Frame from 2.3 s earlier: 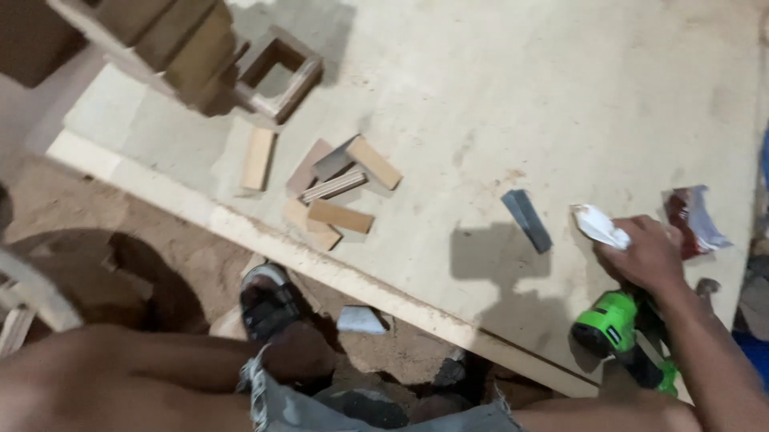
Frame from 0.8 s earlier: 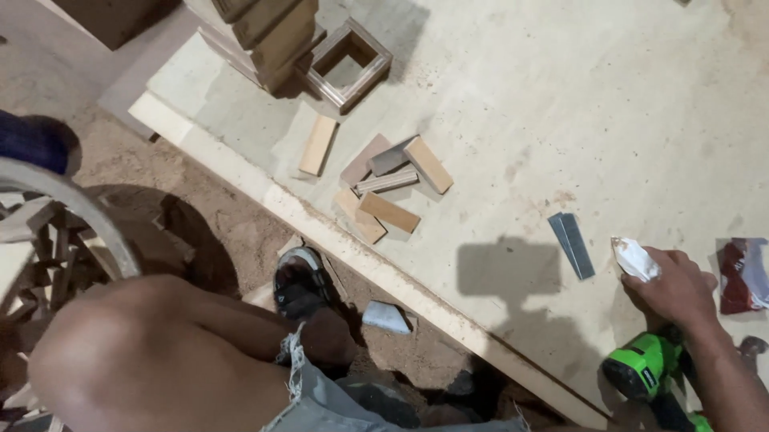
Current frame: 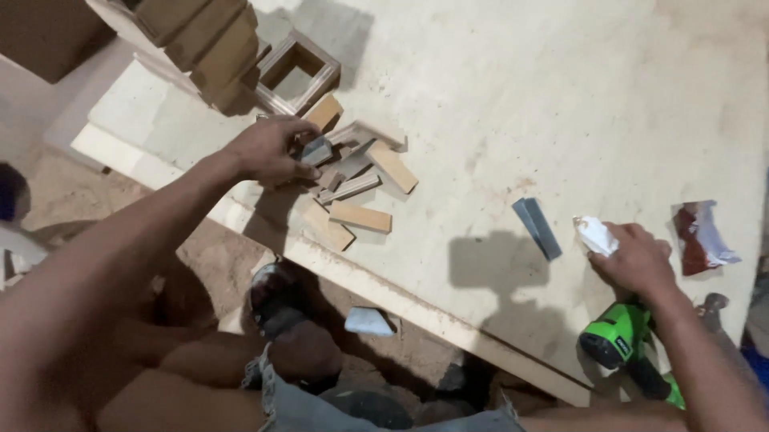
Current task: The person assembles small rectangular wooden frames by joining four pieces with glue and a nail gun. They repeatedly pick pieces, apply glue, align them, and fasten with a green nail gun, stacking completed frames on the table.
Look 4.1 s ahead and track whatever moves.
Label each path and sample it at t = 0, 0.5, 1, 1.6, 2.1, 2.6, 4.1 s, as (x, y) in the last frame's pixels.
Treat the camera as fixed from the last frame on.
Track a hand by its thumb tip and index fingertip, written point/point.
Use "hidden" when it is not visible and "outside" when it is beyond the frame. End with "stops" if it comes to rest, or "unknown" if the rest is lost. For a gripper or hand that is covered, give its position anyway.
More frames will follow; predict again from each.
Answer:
white plastic glue bag: (596, 235) (617, 233) (597, 240) (544, 329) (562, 327) (617, 226) (617, 265)
tan plywood piece: (361, 217) (382, 221) (458, 240) (462, 323) (458, 320) (428, 282) (482, 253)
tan plywood piece: (327, 226) (327, 226) (327, 226) (327, 226) (327, 226) (327, 226) (417, 271)
pale cream wood piece: (380, 132) (383, 112) stops
left hand: (320, 179)/(322, 137) (381, 256)/(393, 204) (477, 249)/(474, 233) (482, 337)/(484, 309) (474, 334)/(478, 301) (427, 279)/(420, 246) (402, 242)/(437, 271)
right hand: (592, 257)/(602, 227) (608, 249)/(614, 228) (580, 250)/(586, 228) (527, 347)/(526, 292) (561, 317)/(523, 285) (599, 235)/(627, 231) (485, 267)/(474, 235)

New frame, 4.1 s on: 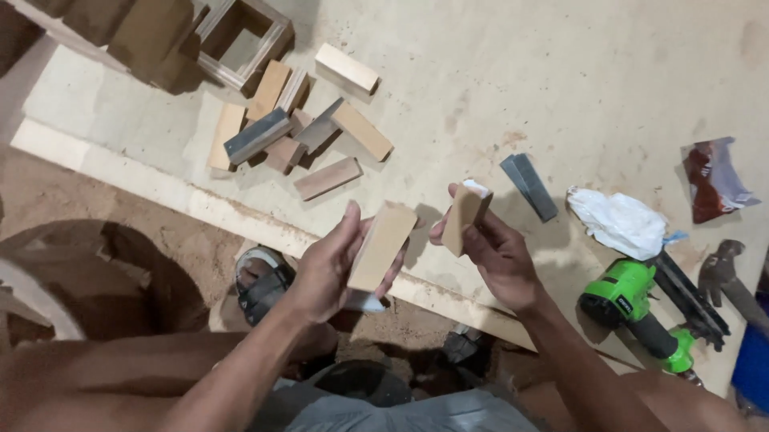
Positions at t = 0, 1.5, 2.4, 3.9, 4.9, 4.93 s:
tan plywood piece: (464, 217) (440, 233) (438, 224) (429, 246) hidden hidden
tan plywood piece: (382, 247) (392, 232) (368, 211) (416, 234) (423, 241) (423, 241)
left hand: (360, 217)/(406, 245) (385, 240)/(393, 201) (383, 238)/(380, 194) (417, 253)/(430, 217) (423, 258)/(425, 224) (423, 259)/(424, 224)
right hand: (465, 234)/(453, 198) (435, 251)/(436, 215) (428, 243)/(432, 204) (422, 246)/(421, 215) (624, 338)/(651, 290) (622, 335)/(648, 291)

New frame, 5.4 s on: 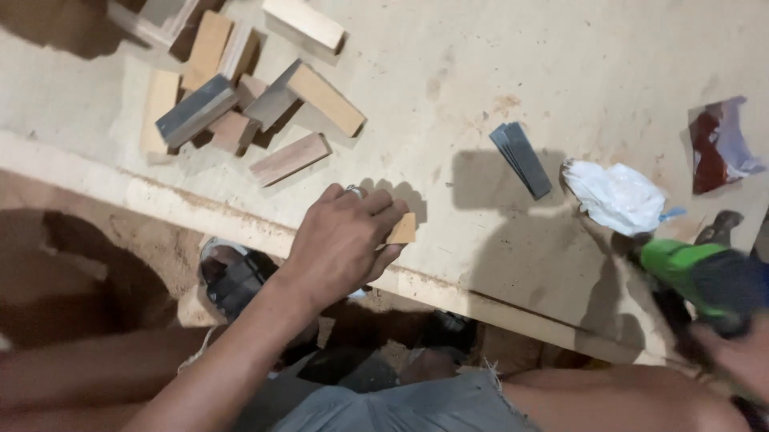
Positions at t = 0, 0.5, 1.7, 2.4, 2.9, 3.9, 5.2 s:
white plastic glue bag: (616, 197) (616, 197) (616, 197) (616, 197) (616, 197) (616, 197) (543, 294)
green nail gun: (697, 282) hidden (460, 236) (540, 216) (526, 269) (589, 362) (589, 362)
tan plywood piece: hidden hidden hidden (387, 220) (386, 209) (444, 173) (458, 188)
tan plywood piece: (400, 228) (398, 235) (395, 236) (352, 229) (340, 210) (405, 197) (421, 207)
pinkish plywood piece: (290, 160) (290, 160) (290, 160) (290, 160) (290, 160) (289, 156) (414, 263)
left hand: (399, 254)/(399, 216) (404, 246)/(392, 228) (406, 239)/(408, 223) (370, 239)/(385, 191) (354, 235)/(346, 181) (343, 172)/(330, 140) (394, 283)/(431, 256)

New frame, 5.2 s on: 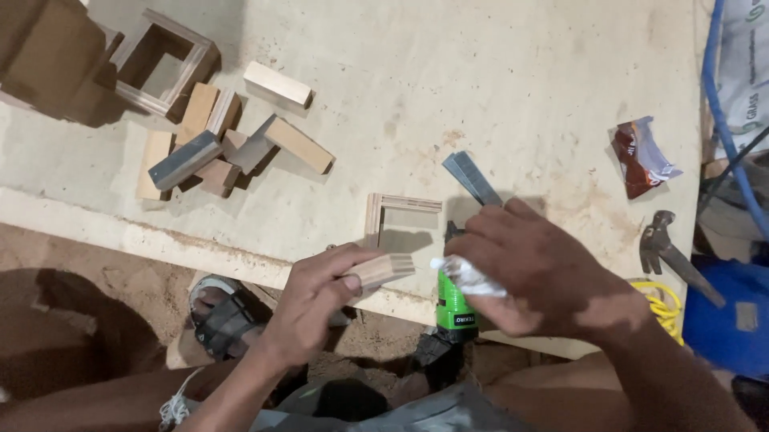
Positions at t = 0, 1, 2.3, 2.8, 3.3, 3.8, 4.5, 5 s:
white plastic glue bag: (478, 277) (541, 182) (562, 191) stops
tan plywood piece: (412, 204) (412, 204) (321, 226) (374, 237) (379, 239) stops
pinkish plywood piece: (379, 271) (363, 259) (397, 228) (390, 242) stops
left hand: (355, 281)/(386, 258) (339, 246)/(376, 225) (350, 253)/(333, 212) (390, 265)/(382, 224) (394, 262)/(386, 226) (391, 259)/(386, 226) (394, 259)/(388, 225) (394, 266)/(385, 228)
right hand: (469, 289)/(446, 252) (513, 193)/(542, 182) (389, 250)/(384, 217) (384, 253)/(376, 224) (385, 248)/(373, 223) stops

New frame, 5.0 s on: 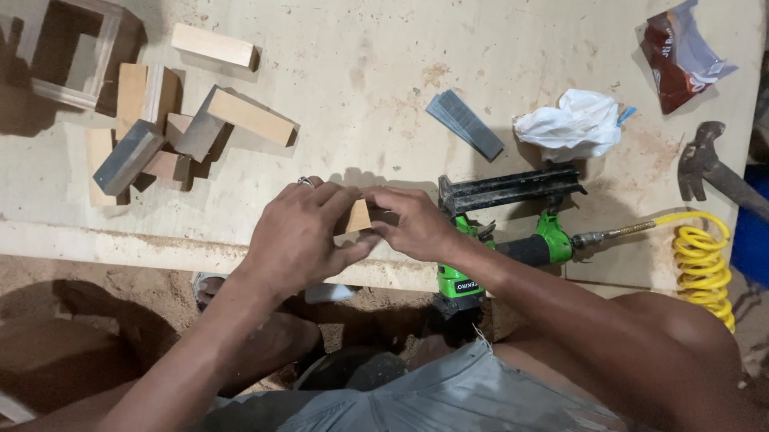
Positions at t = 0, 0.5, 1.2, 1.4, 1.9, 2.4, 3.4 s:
right hand: (370, 223)/(349, 200) (369, 222)/(349, 200) (371, 222)/(350, 199) (371, 221)/(350, 199) (381, 236)/(360, 182) (379, 282)/(372, 199) (392, 279)/(376, 203)

